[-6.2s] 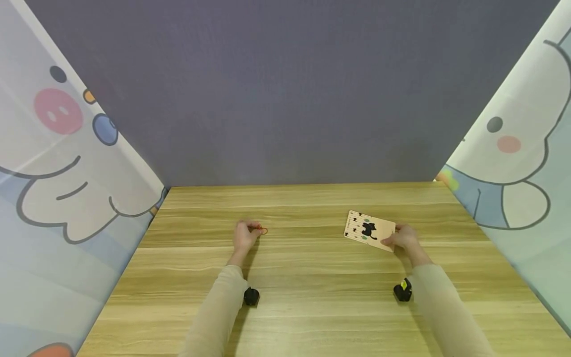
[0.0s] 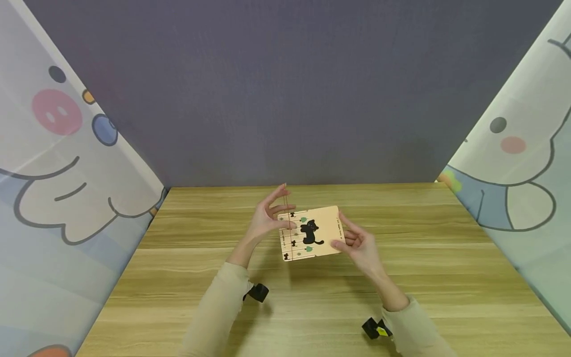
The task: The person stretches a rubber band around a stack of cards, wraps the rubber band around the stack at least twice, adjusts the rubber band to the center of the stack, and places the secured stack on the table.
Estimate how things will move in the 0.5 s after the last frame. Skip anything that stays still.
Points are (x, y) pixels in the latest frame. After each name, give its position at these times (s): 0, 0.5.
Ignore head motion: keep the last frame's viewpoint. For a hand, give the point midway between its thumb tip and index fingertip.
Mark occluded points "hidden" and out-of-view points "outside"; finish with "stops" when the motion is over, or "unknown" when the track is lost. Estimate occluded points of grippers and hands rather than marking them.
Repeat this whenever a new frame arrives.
left hand: (289, 206) (283, 186)

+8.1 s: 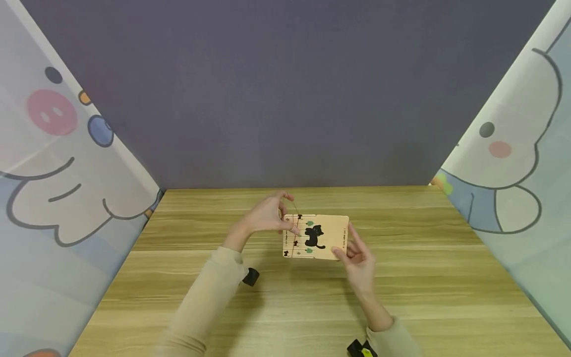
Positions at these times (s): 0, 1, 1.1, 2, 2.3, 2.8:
stack of cards with black cat print: (316, 236) (321, 234) (322, 234) (318, 227) (324, 224) (325, 224)
red rubber band: (295, 232) (298, 222) (298, 222) (297, 216) (303, 218) (304, 216)
left hand: (297, 217) (300, 226) (300, 228) (298, 222) (301, 231) (296, 233)
right hand: (343, 242) (348, 241) (350, 241) (347, 237) (351, 236) (352, 235)

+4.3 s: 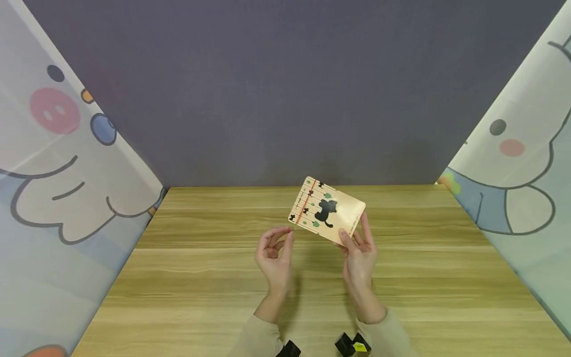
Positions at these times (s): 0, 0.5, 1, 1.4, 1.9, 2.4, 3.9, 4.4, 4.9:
stack of cards with black cat print: (327, 211) (320, 216) (317, 219) (317, 219) (311, 221) (312, 222) (314, 225) (314, 227) (306, 231)
red rubber band: (305, 202) (297, 211) (294, 218) (292, 220) (289, 223) (289, 223) (292, 227) (292, 228) (285, 234)
left hand: (286, 235) (278, 214) (287, 199) (290, 201) (288, 205) (294, 203) (296, 205) (297, 209) (301, 207)
right hand: (356, 224) (350, 223) (349, 225) (347, 224) (340, 224) (340, 225) (342, 229) (339, 232) (334, 232)

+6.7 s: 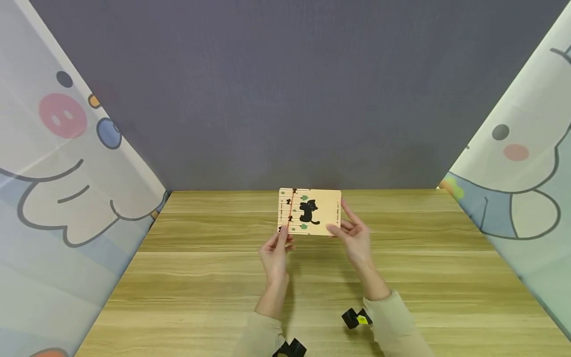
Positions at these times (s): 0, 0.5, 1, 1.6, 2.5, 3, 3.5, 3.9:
left hand: (285, 234) (293, 235) (296, 235) (296, 235) (298, 235) (300, 235) (306, 240) (304, 242)

